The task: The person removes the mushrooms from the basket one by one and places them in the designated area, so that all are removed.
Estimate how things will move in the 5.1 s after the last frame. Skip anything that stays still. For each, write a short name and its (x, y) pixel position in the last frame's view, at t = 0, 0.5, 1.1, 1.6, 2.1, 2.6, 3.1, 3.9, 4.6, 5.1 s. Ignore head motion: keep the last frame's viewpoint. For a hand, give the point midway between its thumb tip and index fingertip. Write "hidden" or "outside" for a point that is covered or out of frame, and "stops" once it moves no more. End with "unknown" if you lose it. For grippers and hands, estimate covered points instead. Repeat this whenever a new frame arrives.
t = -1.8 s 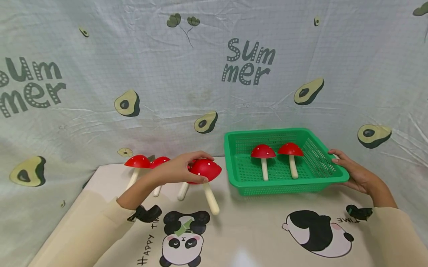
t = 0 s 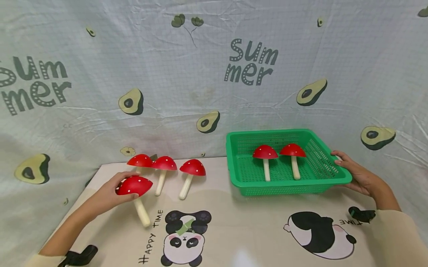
red-capped toy mushroom: (136, 194) (123, 198) (119, 200) (117, 203) (116, 207) (115, 209) (114, 208) (116, 206) stops
left hand: (136, 184) (123, 188) (123, 191) (121, 193) (117, 200) (115, 201) (114, 200) (116, 199) (122, 193) (126, 193)

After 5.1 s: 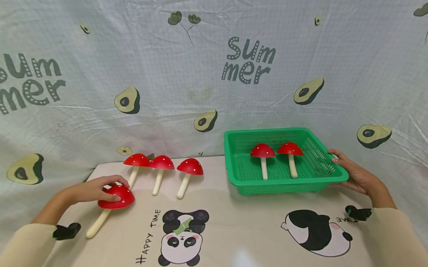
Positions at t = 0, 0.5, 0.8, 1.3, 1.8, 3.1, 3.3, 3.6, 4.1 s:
left hand: (122, 193) (123, 191) (123, 190) (136, 173) (168, 170) (226, 155) (239, 149) (252, 143) (258, 143)

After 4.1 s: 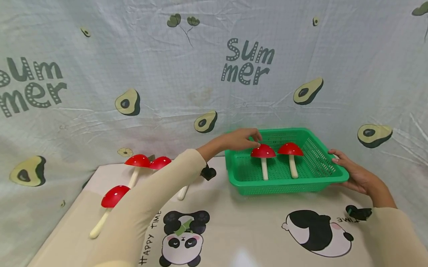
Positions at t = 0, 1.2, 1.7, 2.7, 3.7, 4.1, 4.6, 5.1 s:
red-capped toy mushroom: (263, 157) (263, 157) (263, 157) (263, 158) (268, 159) (268, 145) (262, 144) (252, 151)
left hand: (258, 144) (259, 142) (265, 146) (268, 153) (273, 152) (272, 137) (264, 134) (254, 142)

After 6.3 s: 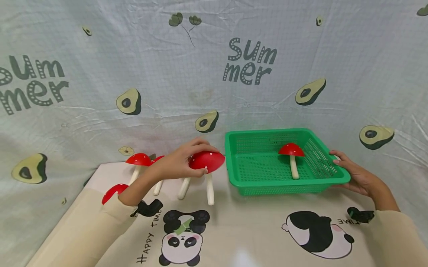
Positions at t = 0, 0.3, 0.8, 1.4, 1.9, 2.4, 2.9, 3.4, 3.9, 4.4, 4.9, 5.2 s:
red-capped toy mushroom: (208, 171) (197, 177) (177, 188) (167, 194) (153, 195) (144, 199) (146, 204) (143, 208) (141, 207) (143, 207) (138, 204) (138, 204)
left hand: (209, 163) (198, 169) (179, 180) (170, 186) (160, 188) (151, 194) (152, 201) (151, 204) (152, 201) (152, 201) (170, 189) (187, 186)

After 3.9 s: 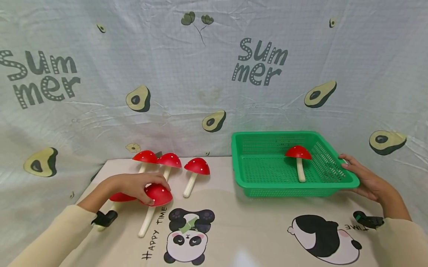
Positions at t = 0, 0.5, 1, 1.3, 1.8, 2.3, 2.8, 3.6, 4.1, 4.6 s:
left hand: (159, 198) (159, 198) (177, 187) (194, 185) (201, 186) (223, 179) (245, 168) (267, 158) (274, 153) (276, 152)

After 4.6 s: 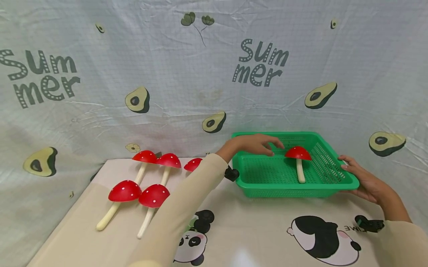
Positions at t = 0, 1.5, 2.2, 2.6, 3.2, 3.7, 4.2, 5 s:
red-capped toy mushroom: (299, 159) (299, 159) (299, 159) (298, 166) (294, 166) (285, 160) (277, 148) (254, 169)
left hand: (276, 153) (284, 150) (297, 151) (300, 157) (294, 160) (292, 154) (281, 138) (260, 160)

